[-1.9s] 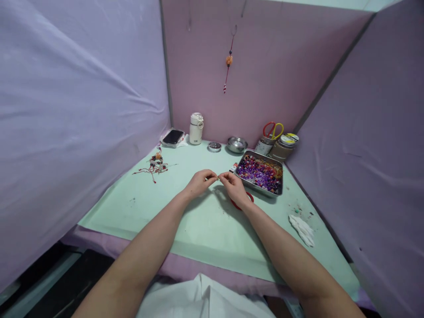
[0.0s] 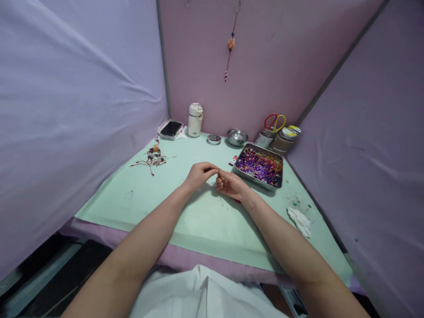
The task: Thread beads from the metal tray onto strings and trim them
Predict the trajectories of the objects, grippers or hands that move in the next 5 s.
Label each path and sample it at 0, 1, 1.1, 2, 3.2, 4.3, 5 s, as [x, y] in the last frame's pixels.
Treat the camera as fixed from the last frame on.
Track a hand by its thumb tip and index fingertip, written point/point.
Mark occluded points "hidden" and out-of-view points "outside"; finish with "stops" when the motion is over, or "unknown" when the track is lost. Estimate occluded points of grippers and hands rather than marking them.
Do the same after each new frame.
thin beaded string: [218, 170] [220, 169] [219, 168] [213, 174] [209, 179] [215, 176] [217, 176]
right hand: [218, 170]/[218, 175] [220, 169]/[221, 171] [219, 170]/[220, 173] [219, 178]/[209, 176] [206, 190]/[201, 193] [217, 173]/[218, 180] [219, 170]/[219, 176]

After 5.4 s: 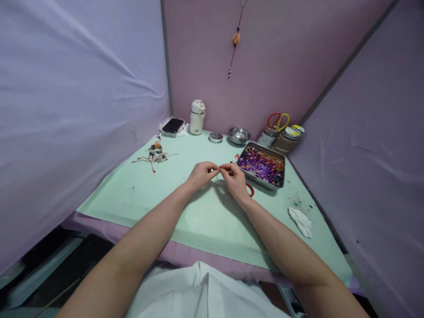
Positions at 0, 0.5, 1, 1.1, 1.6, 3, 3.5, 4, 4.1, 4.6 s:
left hand: [219, 171]/[222, 172] [221, 173]/[223, 175] [222, 169]/[223, 170] [222, 169]/[223, 170] [222, 170]/[222, 168] [216, 166]/[217, 163] [218, 167]/[218, 167] [214, 165]/[216, 166] [212, 164]/[214, 166] [213, 163]/[212, 165]
right hand: [222, 168]/[220, 168] [236, 161]/[236, 162] [225, 165]/[227, 166] [224, 165]/[226, 165] [227, 165]/[227, 164] [219, 167]/[220, 171] [220, 167]/[220, 165] [221, 168]/[223, 171] [223, 167]/[224, 171] [226, 165]/[227, 169]

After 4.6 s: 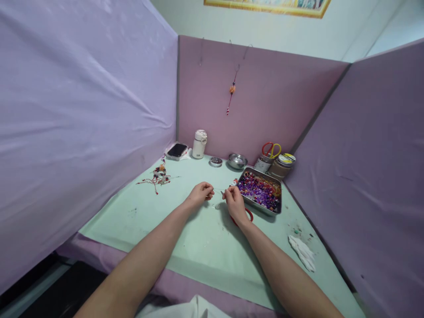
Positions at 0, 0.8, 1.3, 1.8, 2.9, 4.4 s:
thin beaded string: [217, 192] [214, 187] [209, 185] [210, 181] [218, 199] [223, 195]
left hand: [214, 187]/[213, 189] [207, 179]/[208, 179] [194, 175]/[198, 172] [195, 171]/[199, 169] [211, 196]/[214, 199] [222, 196]/[222, 198]
right hand: [226, 189]/[227, 193] [225, 193]/[222, 194] [225, 193]/[222, 195] [228, 190]/[225, 194] [226, 200]/[224, 203] [225, 196]/[223, 199]

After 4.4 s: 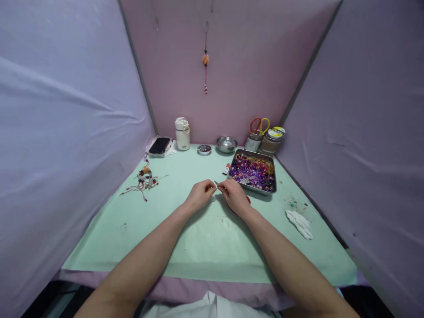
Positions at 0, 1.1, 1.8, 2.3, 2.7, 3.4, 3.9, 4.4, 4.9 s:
small pale translucent bead: [214, 198] [213, 197] [217, 188] stops
right hand: [218, 187]/[218, 190] [216, 197]/[214, 195] [220, 189]/[219, 187] stops

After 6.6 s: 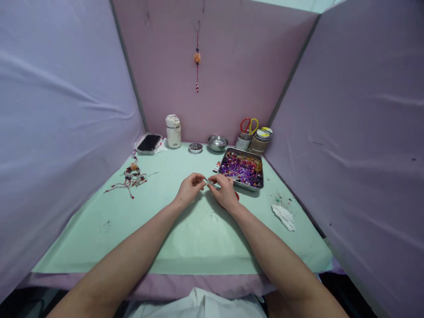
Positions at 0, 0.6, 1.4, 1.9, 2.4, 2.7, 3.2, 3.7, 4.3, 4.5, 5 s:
left hand: [207, 182]/[205, 180] [207, 182]/[205, 180] [209, 181]/[207, 189] [206, 181]/[206, 180] [202, 178]/[204, 178] [202, 179]/[203, 178] [206, 179]/[206, 177] [207, 180]/[207, 178] [205, 181]/[206, 179] [203, 180]/[204, 178] [202, 180]/[202, 181]

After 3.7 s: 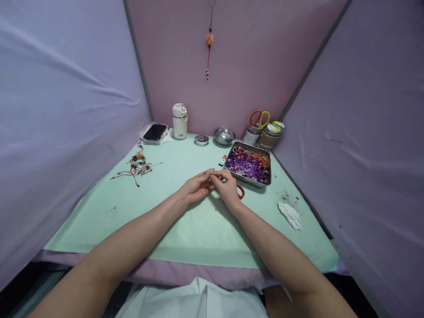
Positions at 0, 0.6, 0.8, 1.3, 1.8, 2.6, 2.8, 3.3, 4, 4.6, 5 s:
thin beaded string: [211, 174] [211, 175] [211, 175] [209, 176] [208, 174] [211, 174] [210, 174] [209, 174] [208, 175] [206, 176] [202, 179]
left hand: [212, 172]/[213, 170] [210, 173]/[211, 171] [209, 172]/[210, 171] [208, 172]/[208, 173] [206, 171]/[206, 168] [209, 174]/[208, 172] [210, 174]/[209, 172] [211, 175]/[209, 173] [212, 175]/[210, 172] [208, 169]/[204, 171] [200, 170]/[200, 166]

